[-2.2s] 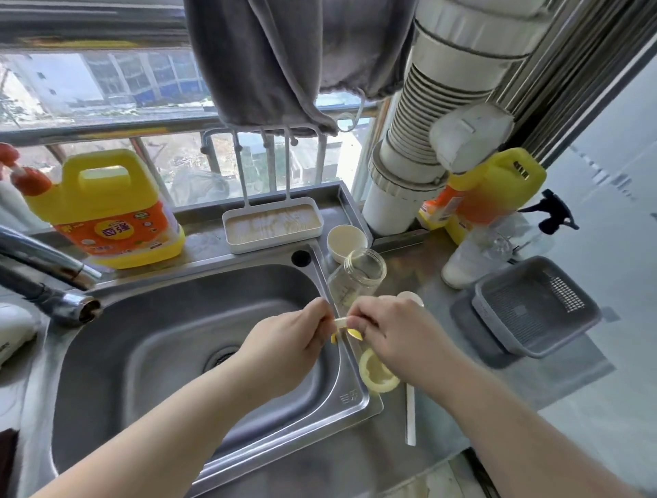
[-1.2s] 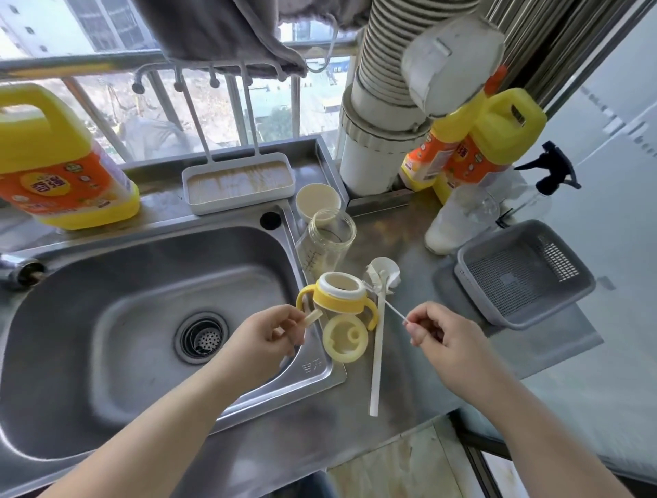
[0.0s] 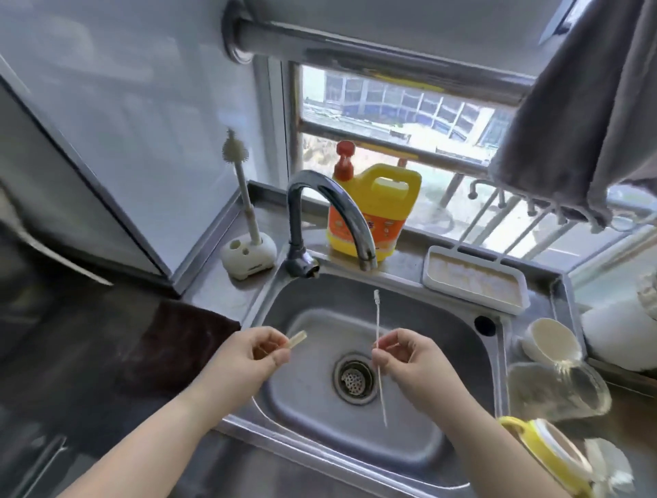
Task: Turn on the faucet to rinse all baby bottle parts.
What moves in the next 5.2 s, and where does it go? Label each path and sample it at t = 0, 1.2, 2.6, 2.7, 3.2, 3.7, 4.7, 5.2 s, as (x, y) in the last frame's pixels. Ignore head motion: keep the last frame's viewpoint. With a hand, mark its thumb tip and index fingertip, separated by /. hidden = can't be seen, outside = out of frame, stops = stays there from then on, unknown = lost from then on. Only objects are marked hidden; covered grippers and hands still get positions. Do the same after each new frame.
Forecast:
short pale yellow straw: (292, 342) (340, 328) (349, 327) (351, 325) (351, 327) (357, 331) (350, 331) (347, 326)
thin white straw brush: (379, 357) (381, 323) (383, 322) (385, 320) (384, 320) (390, 321) (386, 325) (381, 321)
left hand: (288, 353)/(292, 354) (326, 311)/(324, 317) (319, 270)/(322, 262) (318, 271)/(321, 263) (318, 271)/(321, 263) (318, 271)/(322, 263) (318, 275)/(322, 251) (320, 275)/(323, 260)
right hand: (371, 354)/(374, 356) (349, 312)/(352, 320) (356, 308)/(358, 318) (359, 305)/(362, 316) (358, 306)/(363, 319) (365, 309)/(369, 322) (358, 312)/(360, 323) (354, 306)/(357, 317)

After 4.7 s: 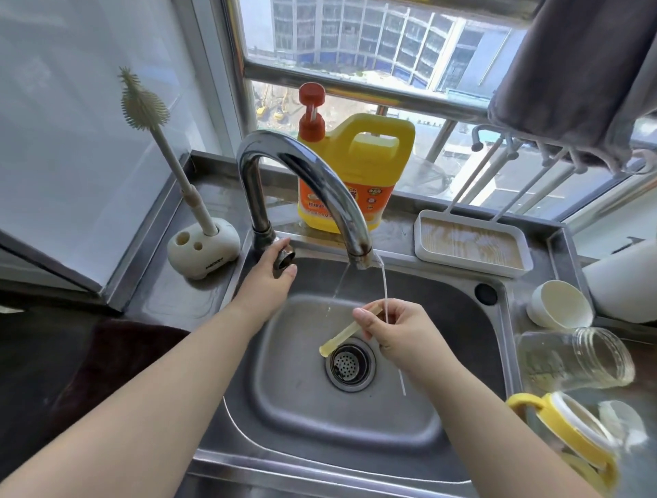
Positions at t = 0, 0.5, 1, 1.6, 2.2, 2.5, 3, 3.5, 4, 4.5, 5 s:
short pale yellow straw: (345, 334) (341, 327) (337, 324) (338, 330) (346, 322) (348, 319) (357, 327) stops
thin white straw brush: (388, 321) (381, 316) (376, 312) (377, 316) (412, 318) (400, 329) (384, 321) (389, 317) (397, 313) (396, 315) (401, 310)
left hand: (297, 264)/(297, 235) (299, 263)/(300, 246) (296, 261)/(298, 250) (293, 276)/(285, 246) (349, 323)/(365, 327) (360, 323)/(373, 323) (368, 322)/(368, 331) (364, 322)/(372, 327) (361, 320)/(370, 330) (360, 314)/(375, 329) (350, 321)/(362, 335)
right hand: (353, 309)/(356, 322) (346, 301)/(351, 314) (341, 299)/(347, 312) (341, 304)/(348, 318) (404, 322)/(397, 335) (402, 326)/(391, 334) (385, 314)/(385, 320) (392, 311)/(391, 314) (392, 308)/(388, 310) (405, 303)/(401, 308) (409, 303)/(404, 308)

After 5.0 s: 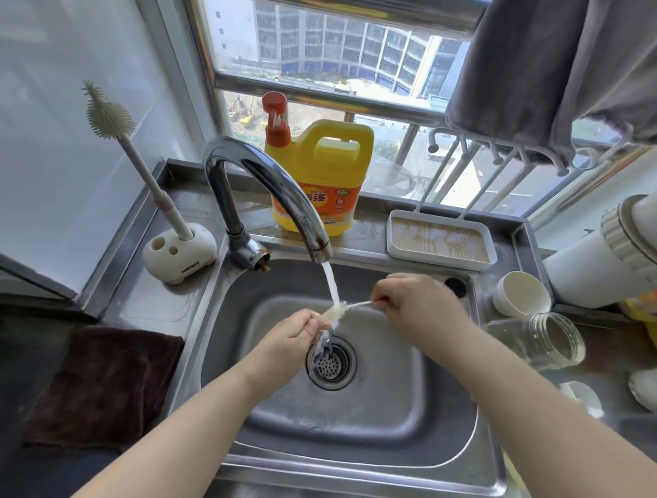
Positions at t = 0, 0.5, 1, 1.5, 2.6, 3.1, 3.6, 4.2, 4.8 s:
short pale yellow straw: (326, 317) (325, 315) (317, 306) (325, 310) (326, 314) (327, 319) (333, 317) (329, 320) (326, 319)
thin white straw brush: (368, 303) (374, 306) (392, 315) (382, 307) (365, 295) (359, 299) (359, 302) (350, 311) (345, 307)
left hand: (320, 316)/(333, 329) (315, 322)/(315, 317) (321, 307)/(332, 295) (325, 307)/(325, 319) (324, 317)/(336, 320) (320, 324)/(319, 331) (325, 324)/(334, 326) (326, 320)/(329, 331) (316, 321)/(325, 335)
right hand: (375, 296)/(371, 301) (378, 307)/(373, 311) (400, 320)/(394, 323) (391, 307)/(386, 311) (371, 288)/(364, 292) (365, 291)/(361, 296) (363, 296)/(363, 300) (350, 304)/(350, 309) (347, 301)/(346, 306)

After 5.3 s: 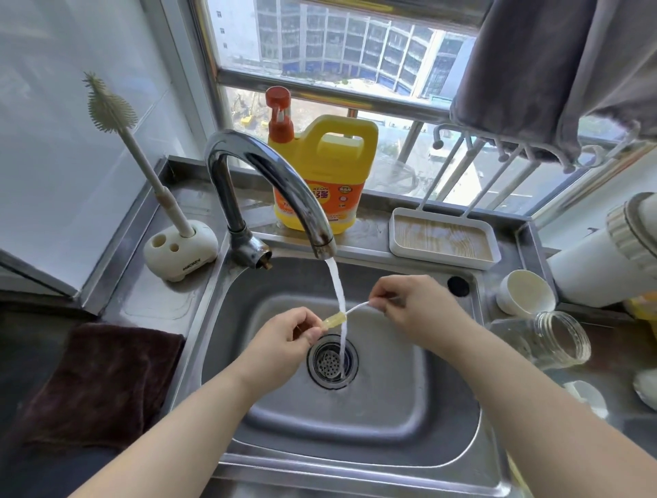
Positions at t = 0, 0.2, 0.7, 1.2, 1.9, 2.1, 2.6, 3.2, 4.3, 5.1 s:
short pale yellow straw: (328, 323) (326, 322) (345, 340) (423, 297) (421, 233) (403, 232) stops
thin white straw brush: (366, 303) (371, 304) (446, 314) (589, 315) outside outside outside (612, 454) stops
yellow silicone bottle nipple: (528, 464) (528, 464) (528, 464) (528, 464) (528, 464) (528, 464) (528, 464) (528, 464) (344, 364) (329, 329)
white long-handled sponge brush: (585, 399) (585, 399) (585, 399) (585, 399) (585, 399) (585, 399) (585, 399) (585, 399) (447, 369) (396, 328)
left hand: (322, 327)/(324, 335) (321, 326)/(323, 331) (338, 346)/(343, 354) (420, 308)/(423, 311) (432, 233)/(420, 234) (463, 250)/(446, 245) (524, 394)/(521, 379) (517, 428)/(512, 425) (337, 377)/(347, 353) (317, 346)/(342, 316)
right hand: (370, 301)/(367, 306) (371, 298)/(369, 304) (448, 309)/(447, 316) (552, 328)/(547, 338) (591, 322)/(589, 331) (616, 327)/(614, 332) (606, 493)/outside (583, 453)/(588, 467) (440, 383)/(431, 379) (426, 335)/(389, 290)

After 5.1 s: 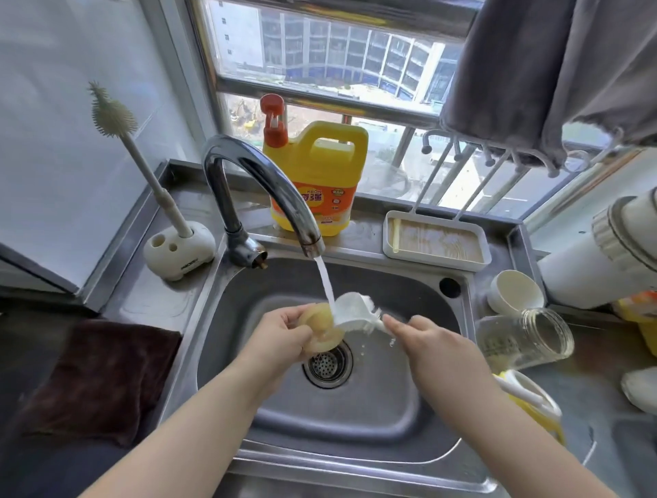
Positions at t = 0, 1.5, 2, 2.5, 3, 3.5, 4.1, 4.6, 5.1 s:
yellow silicone bottle nipple: (320, 328) (332, 335) (336, 341) (321, 323) (320, 316) (315, 308) (324, 309) (315, 309) (317, 312)
white long-handled sponge brush: (382, 324) (399, 323) (364, 333) (380, 326) (381, 320) (378, 320) (374, 314) (371, 318) (375, 322)
left hand: (308, 343)/(332, 314) (323, 333)/(334, 323) (338, 364)/(341, 349) (319, 325)/(322, 317) (320, 323)/(317, 321) (328, 310)/(329, 304) (325, 317)/(323, 320) (316, 300)/(310, 316) (320, 303)/(321, 311)
right hand: (412, 333)/(378, 289) (376, 326)/(378, 336) (338, 331)/(342, 349) (376, 331)/(359, 316) (374, 319)/(361, 308) (380, 324)/(365, 312) (374, 315)/(360, 307) (370, 321)/(359, 318) (373, 324)/(363, 312)

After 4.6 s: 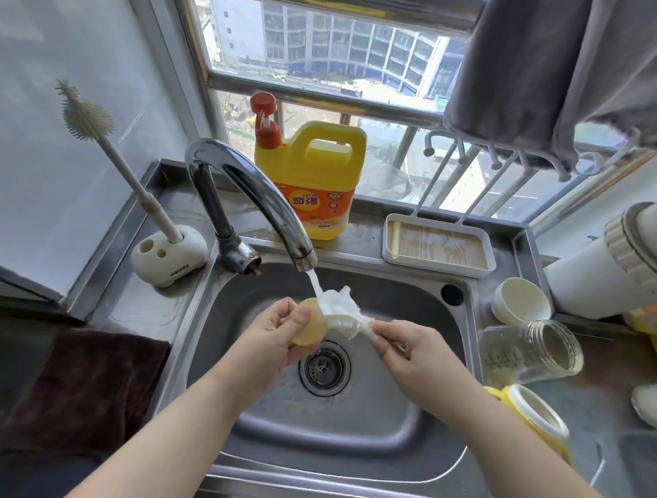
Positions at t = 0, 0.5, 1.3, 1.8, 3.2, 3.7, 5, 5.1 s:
yellow silicone bottle nipple: (309, 321) (311, 325) (307, 321) (306, 315) (312, 312) (309, 320) (312, 306) (313, 310)
left hand: (309, 313)/(303, 329) (314, 316)/(315, 324) (314, 309)/(322, 304) (320, 324)/(313, 318) (304, 294)/(324, 303) (313, 301)/(316, 311) (300, 291)/(314, 298) (303, 299)/(311, 304)
right hand: (367, 335)/(356, 331) (371, 339)/(359, 325) (367, 339)/(358, 320) (363, 338)/(351, 325) (373, 338)/(358, 321) (361, 331)/(349, 315) (371, 339)/(356, 324) (373, 343)/(360, 329)

